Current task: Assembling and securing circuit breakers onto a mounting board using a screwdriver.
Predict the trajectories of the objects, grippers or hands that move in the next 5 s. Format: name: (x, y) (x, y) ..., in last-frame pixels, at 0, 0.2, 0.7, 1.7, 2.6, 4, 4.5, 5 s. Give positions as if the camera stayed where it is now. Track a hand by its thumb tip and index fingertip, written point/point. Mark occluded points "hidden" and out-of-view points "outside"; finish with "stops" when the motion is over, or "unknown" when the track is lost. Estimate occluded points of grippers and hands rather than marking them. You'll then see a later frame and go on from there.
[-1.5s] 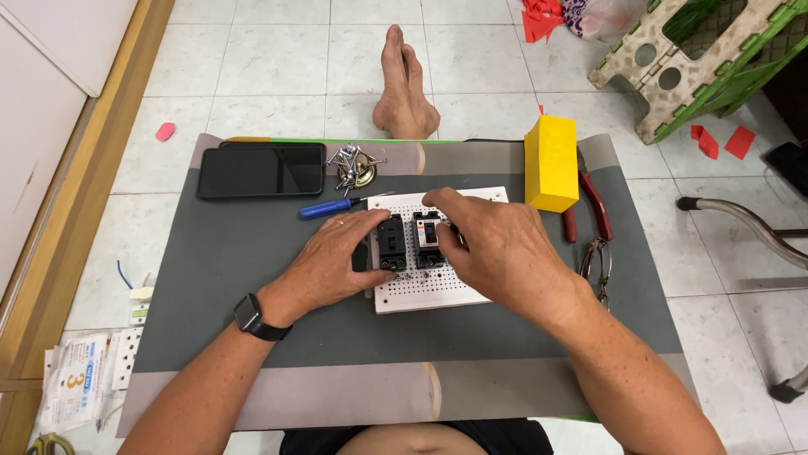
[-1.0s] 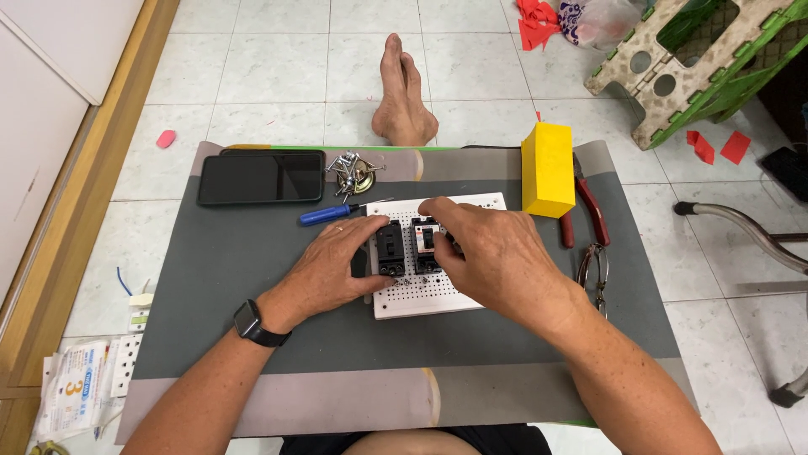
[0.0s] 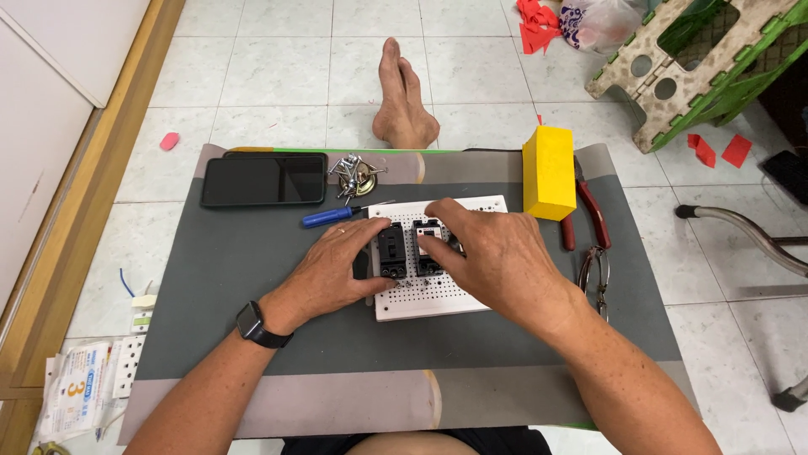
right hand: (437, 240)/(429, 214) (448, 234)/(428, 212) (451, 241)/(423, 210) (446, 236)/(424, 213) (448, 238)/(425, 219) (445, 230)/(434, 226) (441, 233)/(423, 235) (447, 233)/(429, 228)

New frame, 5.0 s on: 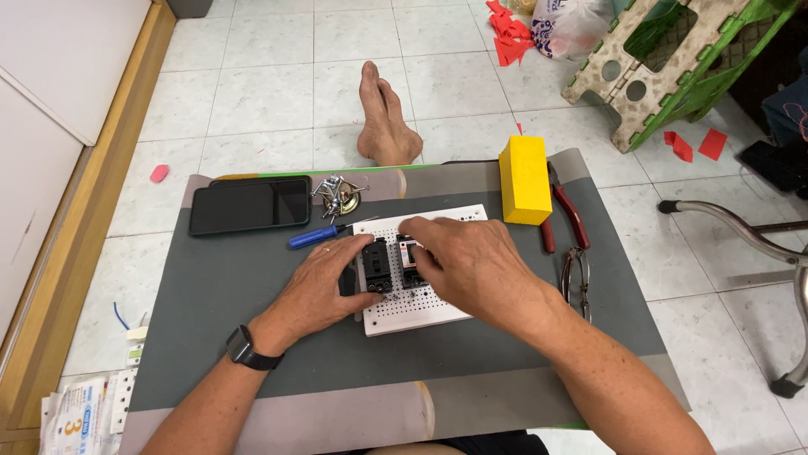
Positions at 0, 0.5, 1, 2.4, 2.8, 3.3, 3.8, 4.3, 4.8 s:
right hand: (425, 244)/(407, 240) (421, 246)/(403, 225) (420, 256)/(394, 243) (421, 246)/(407, 234) (420, 248)/(408, 234) (422, 260)/(403, 250) (419, 247)/(411, 240) (422, 253)/(401, 236) (424, 254)/(403, 238)

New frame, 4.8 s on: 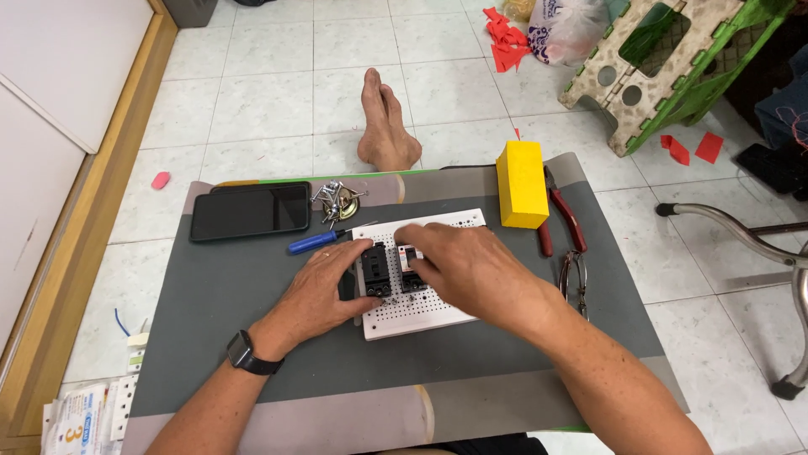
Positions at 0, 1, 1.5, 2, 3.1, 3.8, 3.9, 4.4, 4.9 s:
right hand: (423, 261)/(402, 245) (419, 257)/(396, 232) (422, 263)/(388, 230) (419, 263)/(397, 227) (418, 263)/(401, 234) (419, 266)/(397, 236) (417, 265)/(399, 235) (410, 245)/(407, 222) (422, 256)/(397, 229)

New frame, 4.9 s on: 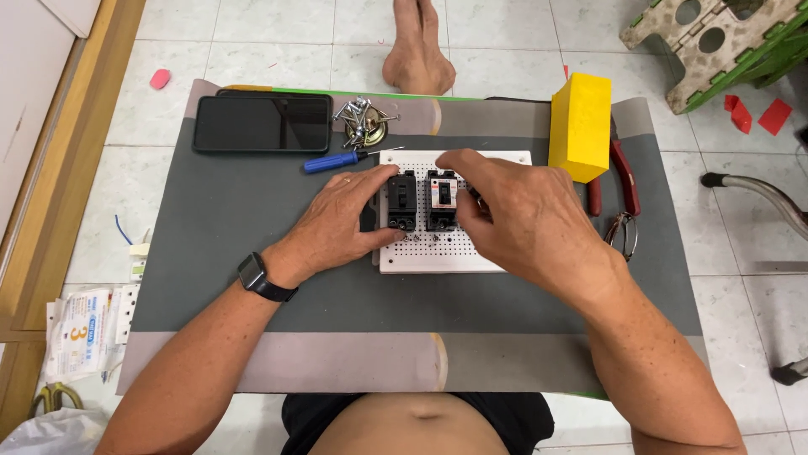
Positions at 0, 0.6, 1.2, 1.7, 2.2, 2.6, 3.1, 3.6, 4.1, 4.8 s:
right hand: (473, 196)/(449, 161) (466, 186)/(463, 171) (458, 197)/(452, 159) (464, 193)/(449, 164) (464, 196)/(452, 153) (477, 201)/(444, 148) (472, 209)/(438, 172) (459, 190)/(451, 159) (470, 191)/(460, 161) (470, 186)/(466, 158)

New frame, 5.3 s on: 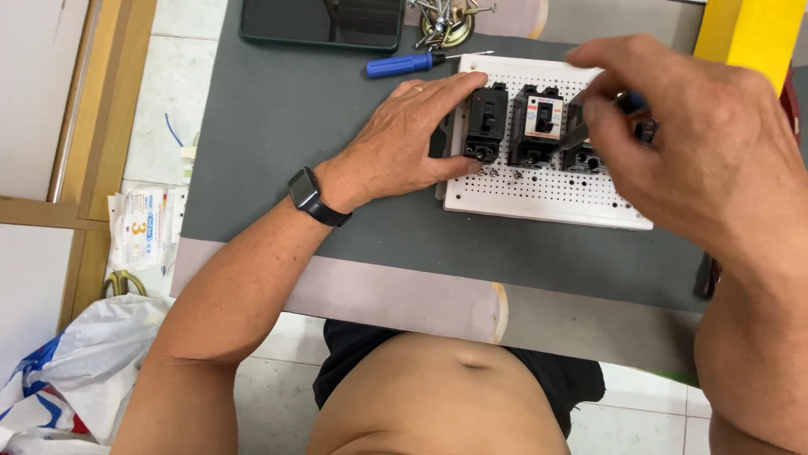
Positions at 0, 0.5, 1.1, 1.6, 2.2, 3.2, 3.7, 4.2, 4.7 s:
right hand: (609, 101)/(587, 53) (608, 134)/(570, 83) (606, 108)/(591, 41) (611, 139)/(583, 56) (607, 131)/(584, 45) (571, 109)/(586, 43) (573, 96)/(588, 60) (597, 110)/(595, 45) (617, 118)/(600, 36)

